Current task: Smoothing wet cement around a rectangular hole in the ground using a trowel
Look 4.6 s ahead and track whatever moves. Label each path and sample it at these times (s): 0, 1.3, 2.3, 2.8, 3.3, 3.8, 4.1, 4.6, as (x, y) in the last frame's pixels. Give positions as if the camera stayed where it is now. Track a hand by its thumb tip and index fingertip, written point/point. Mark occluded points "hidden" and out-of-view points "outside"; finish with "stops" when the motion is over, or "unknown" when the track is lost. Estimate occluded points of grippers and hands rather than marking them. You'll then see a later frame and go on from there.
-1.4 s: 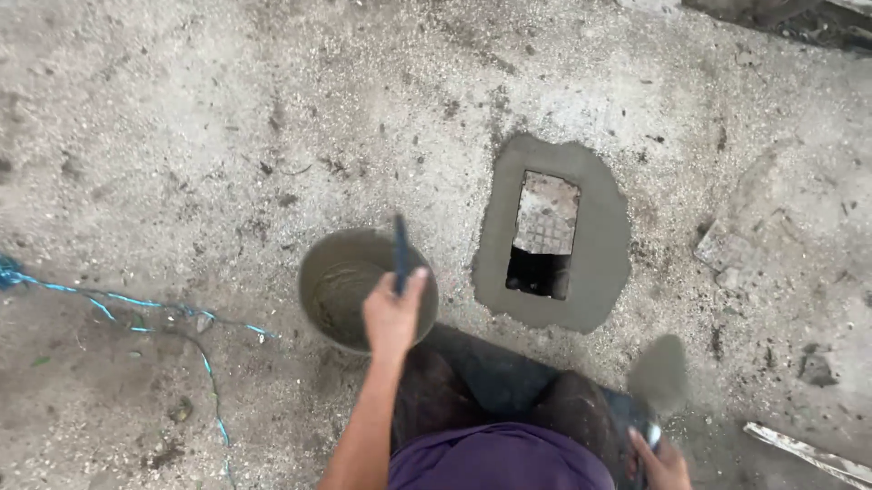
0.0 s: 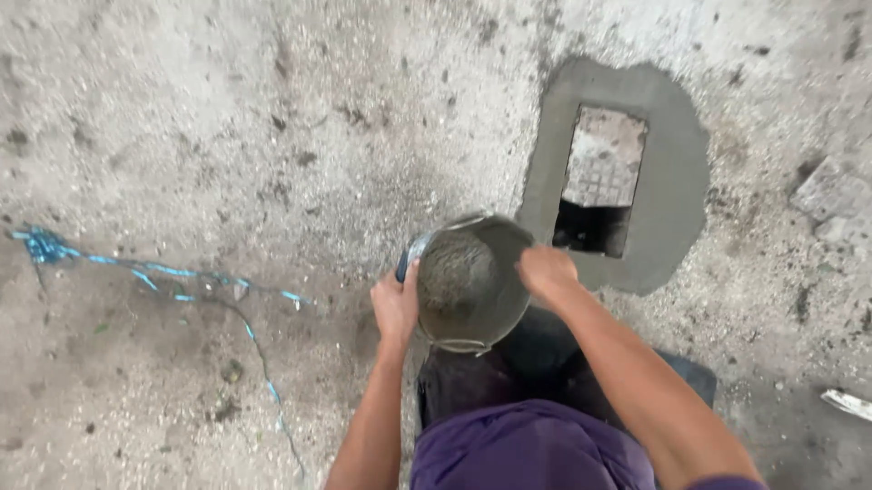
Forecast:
black bucket of wet cement: (470, 283) (483, 283) (485, 281) (456, 282) (367, 205) (374, 215) stops
trowel with metal handle: (507, 279) (496, 320) (607, 281) (612, 288) (688, 329) (619, 301) (628, 264) (606, 274)
left hand: (414, 267)/(412, 287) (446, 262)/(422, 272) (432, 260)/(420, 284) (391, 247)/(380, 276) (299, 235)/(312, 250) (456, 248)/(439, 242) (466, 200)/(438, 188) (468, 197)/(439, 187)
right hand: (519, 271)/(530, 280) (516, 331)/(534, 341) (617, 315)/(627, 322) (618, 323)/(628, 324) (646, 336)/(645, 352) (613, 324)/(618, 350) (624, 295)/(639, 315) (610, 300)/(625, 315)

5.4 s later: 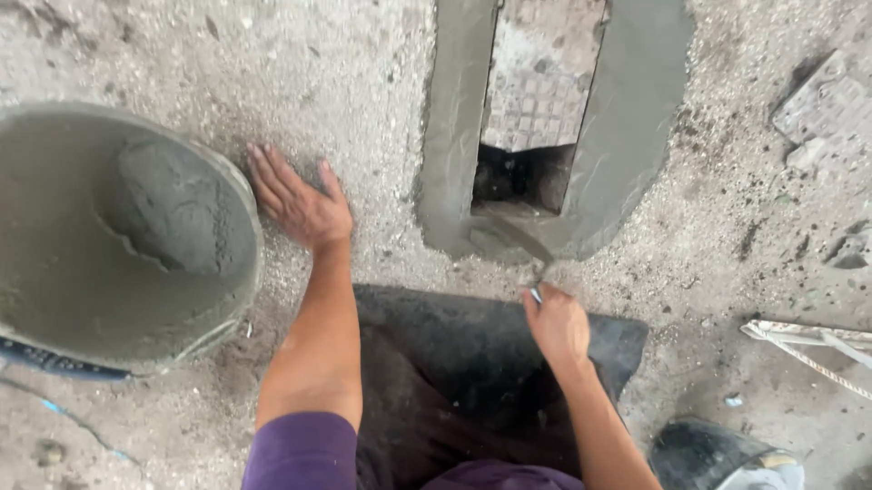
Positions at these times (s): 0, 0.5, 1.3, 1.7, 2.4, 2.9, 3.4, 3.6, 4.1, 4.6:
trowel with metal handle: (526, 248) (544, 278) (541, 266) (588, 269) (602, 271) (605, 268) (599, 262) (619, 284) (602, 293) (602, 303)
right hand: (522, 293)/(535, 300) (544, 307)/(536, 326) (548, 285)/(534, 299) (597, 295)/(578, 308) (617, 297)/(603, 310) (624, 295)/(612, 315) (618, 286)/(603, 307) (635, 310)/(617, 326) (620, 318)/(607, 339) (624, 328)/(614, 350)

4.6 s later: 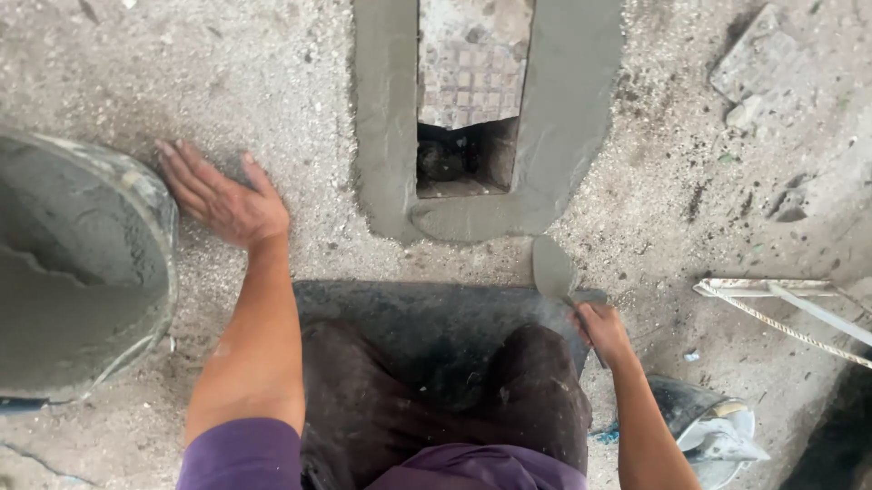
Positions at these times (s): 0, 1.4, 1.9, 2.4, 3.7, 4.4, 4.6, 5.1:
trowel with metal handle: (557, 279) (519, 268) (488, 274) (485, 274) (490, 272) (421, 261) (450, 266) (455, 242)
right hand: (579, 301)/(571, 324) (519, 301)/(506, 314) (497, 307)/(486, 320) (494, 306)/(481, 317) (499, 298)/(481, 310) (437, 295)/(424, 309) (453, 314)/(440, 320) (453, 294)/(454, 326)

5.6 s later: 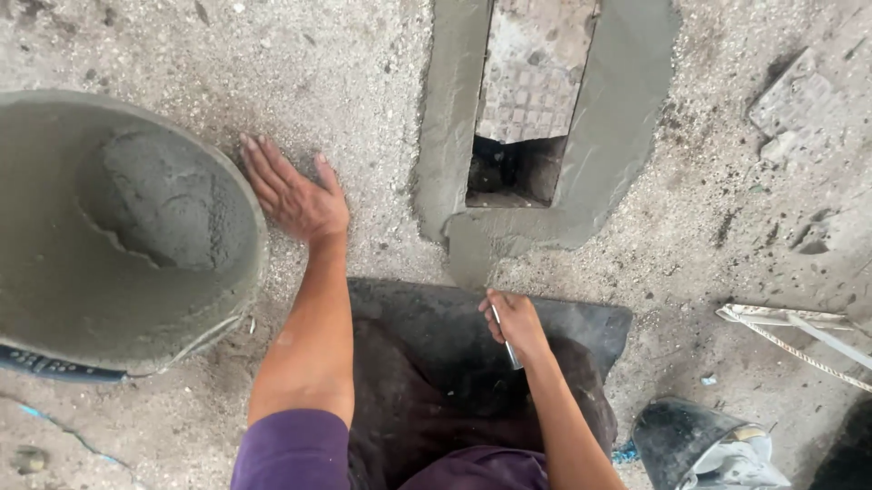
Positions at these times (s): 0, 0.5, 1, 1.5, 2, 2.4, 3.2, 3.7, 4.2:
trowel with metal handle: (473, 265) (477, 262) (471, 261) (437, 278) (430, 269) (429, 277) (476, 257) (525, 258) (503, 258)
right hand: (490, 290)/(481, 308) (491, 284)/(478, 302) (480, 292)/(465, 310) (451, 303)/(438, 323) (432, 292)/(415, 315) (437, 310)/(424, 326) (483, 289)/(477, 314) (535, 285)/(522, 302) (512, 280)/(502, 301)

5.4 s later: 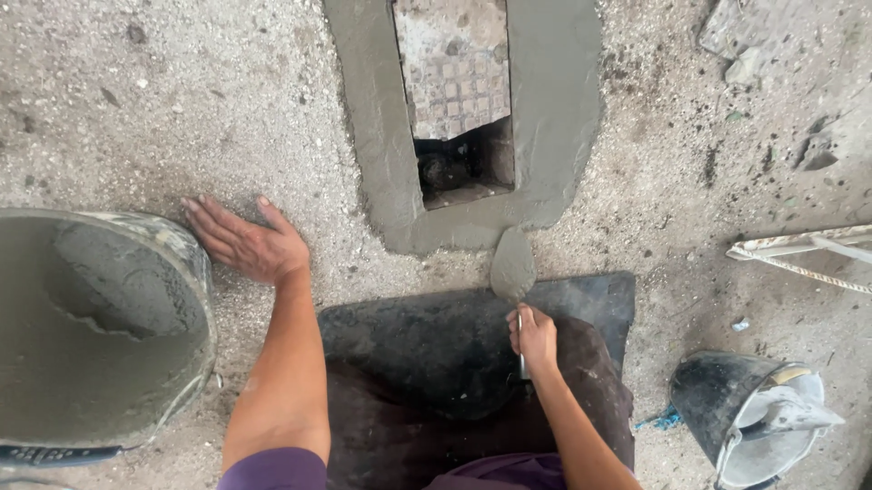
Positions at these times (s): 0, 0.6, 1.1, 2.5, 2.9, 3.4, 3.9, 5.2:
trowel with metal handle: (514, 279) (450, 277) (546, 268) (509, 228) (532, 227) (571, 228) (585, 209) (641, 136)
right hand: (519, 303)/(506, 319) (469, 310)/(462, 326) (547, 295)/(534, 309) (530, 249)/(533, 275) (553, 251)/(553, 277) (590, 254)/(591, 280) (608, 240)/(611, 261) (665, 171)/(663, 192)

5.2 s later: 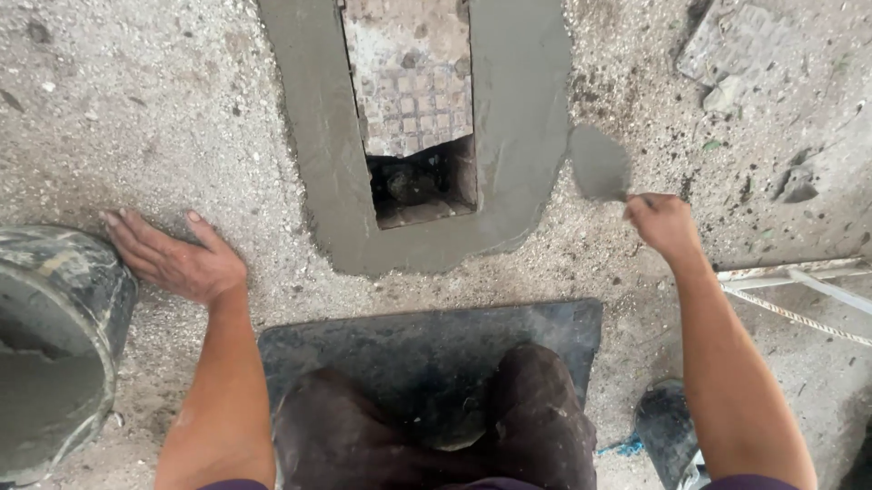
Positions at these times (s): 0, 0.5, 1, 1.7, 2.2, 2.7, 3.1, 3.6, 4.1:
trowel with metal handle: (604, 171) (636, 240) (619, 254) (638, 243) (561, 252) (515, 292) (510, 287) (547, 268) (585, 225)
right hand: (633, 205)/(630, 227) (646, 250)/(641, 257) (299, 332)/(285, 302) (611, 280)/(616, 281) (574, 281)/(577, 290) (538, 316)/(549, 322) (529, 311)/(541, 312) (561, 294)/(572, 306) (593, 256)/(603, 266)

